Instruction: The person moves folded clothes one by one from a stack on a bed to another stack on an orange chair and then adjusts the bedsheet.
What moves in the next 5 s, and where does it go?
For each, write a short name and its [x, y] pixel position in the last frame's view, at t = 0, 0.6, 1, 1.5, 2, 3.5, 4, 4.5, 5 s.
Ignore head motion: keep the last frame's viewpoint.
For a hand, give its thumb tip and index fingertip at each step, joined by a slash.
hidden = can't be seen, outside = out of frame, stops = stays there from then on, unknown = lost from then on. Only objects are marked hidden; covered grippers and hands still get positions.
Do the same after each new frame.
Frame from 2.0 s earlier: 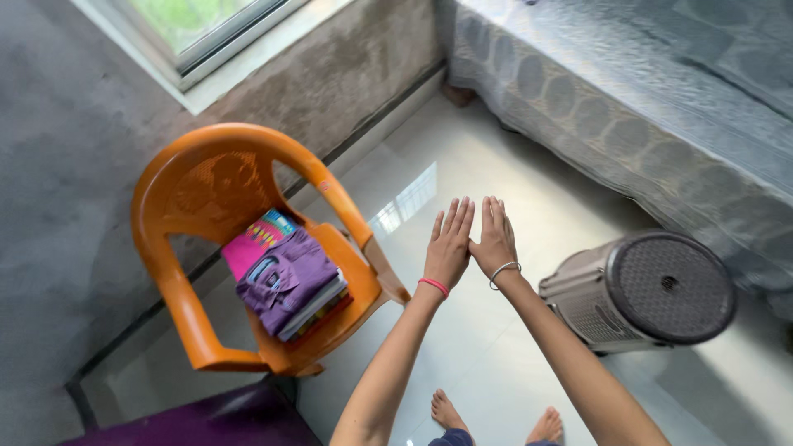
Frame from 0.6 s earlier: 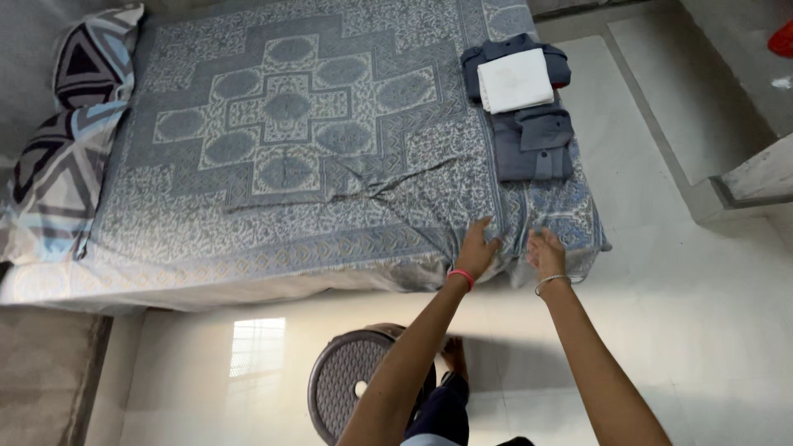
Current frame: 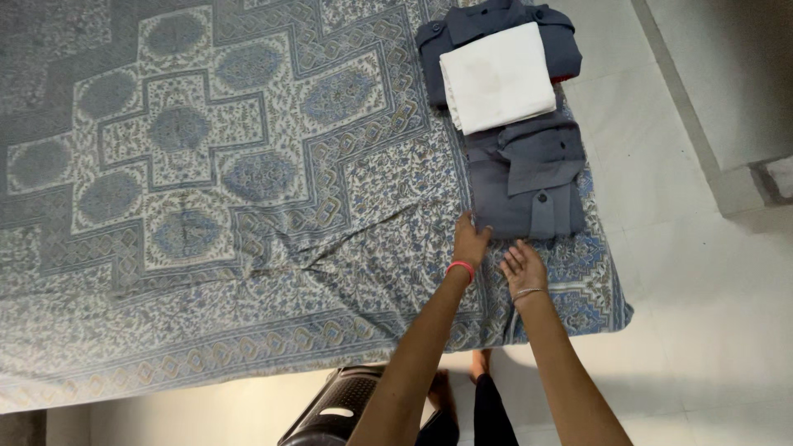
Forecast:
folded grey collared shirt: [525, 183] [568, 192] [577, 152] [503, 109] [476, 98] [501, 160] [512, 162] [486, 186] [448, 266]
folded pink and white top: hidden [478, 136] [478, 136] [478, 136] [494, 155] [506, 88] [516, 88] [477, 133] [431, 250]
folded white cloth: [498, 78] [498, 78] [498, 78] [498, 78] [498, 78] [511, 219] [515, 225] [487, 242] [457, 323]
folded dark blue-grey shirt: [498, 43] [498, 43] [498, 43] [498, 43] [498, 43] [485, 77] [487, 78] [449, 110] [406, 193]
left hand: [491, 225]/[473, 213] [490, 204]/[498, 217] [479, 176]/[492, 194] [429, 135]/[415, 136] [485, 207]/[454, 195] [442, 169]/[422, 176] [445, 163]/[443, 166] [418, 177]/[421, 194] [384, 274]/[383, 275]
right hand: [522, 244]/[519, 244] [600, 225]/[604, 206] [627, 145]/[607, 143] [580, 78]/[582, 67] [520, 197]/[550, 181] [560, 137]/[569, 135] [571, 144]/[562, 165] [546, 163]/[535, 178] [505, 239]/[499, 251]

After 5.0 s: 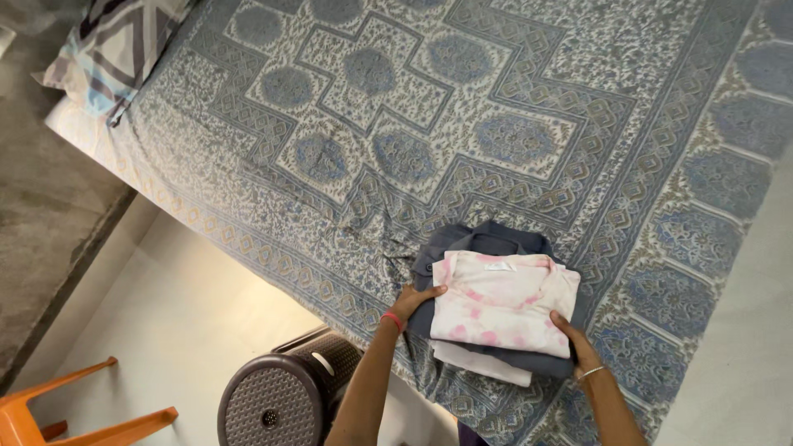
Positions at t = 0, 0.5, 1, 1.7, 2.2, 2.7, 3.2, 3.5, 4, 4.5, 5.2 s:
folded grey collared shirt: [496, 312] [425, 316] outside outside outside outside outside outside stops
folded pink and white top: [503, 304] [402, 333] outside outside outside outside outside outside stops
folded white cloth: [481, 363] [400, 398] outside outside outside outside outside outside stops
folded dark blue-grey shirt: [496, 237] [396, 249] [118, 412] outside outside outside outside outside stops
brown plastic stool: [285, 399] [285, 399] [285, 399] [285, 399] [285, 399] [285, 399] [285, 399] [285, 399] [285, 399] [298, 390] [233, 391]
left hand: [443, 291]/[437, 288] [363, 319]/[358, 307] outside outside outside outside outside outside outside [207, 432]/[216, 412] outside/[120, 421]
right hand: [557, 317]/[543, 321] [482, 307]/[477, 305] [244, 405]/[254, 393] outside outside outside outside outside [195, 418]/[203, 409] [242, 430]/[248, 406] outside/[164, 417]

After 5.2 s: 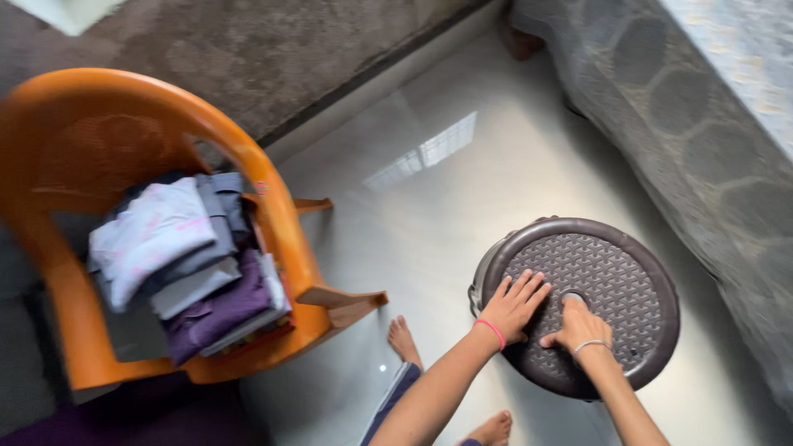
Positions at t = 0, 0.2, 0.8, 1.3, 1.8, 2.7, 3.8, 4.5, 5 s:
brown plastic stool: [576, 305] [514, 262] [416, 152] [403, 165] [397, 168] [368, 128] stops
blue-grey patterned bedsheet: [694, 136] [694, 136] [694, 136] [694, 136] [694, 136] [694, 136] outside outside outside
left hand: [524, 339]/[548, 285] [450, 294]/[454, 241] [377, 186]/[354, 145] [382, 170]/[349, 145] [385, 178]/[362, 150] [624, 160]/[647, 137] outside outside outside
right hand: [544, 346]/[569, 305] [486, 305]/[497, 260] [404, 173]/[393, 143] [393, 158]/[384, 144] [380, 156]/[375, 144] [743, 214]/[748, 212] outside outside outside

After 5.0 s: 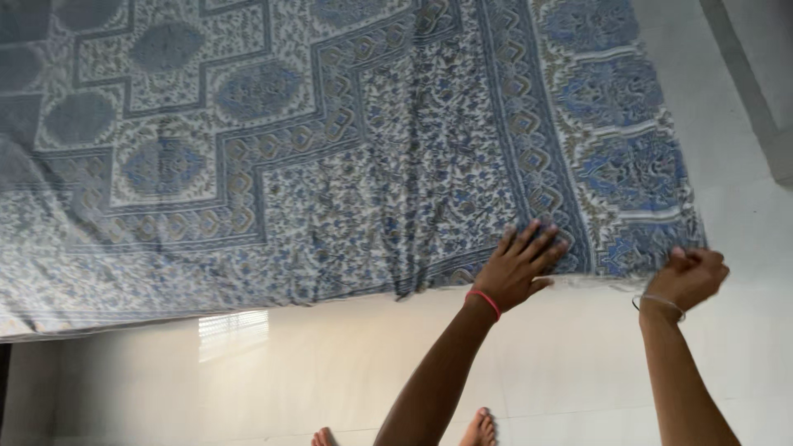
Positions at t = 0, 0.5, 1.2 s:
blue-grey patterned bedsheet: [310, 136] [283, 107] [104, 372]
left hand: [554, 282]/[566, 244] [578, 292]/[570, 271] outside/[442, 410]
right hand: [683, 261]/[690, 262] [644, 253]/[677, 244] [580, 374]/[536, 430]

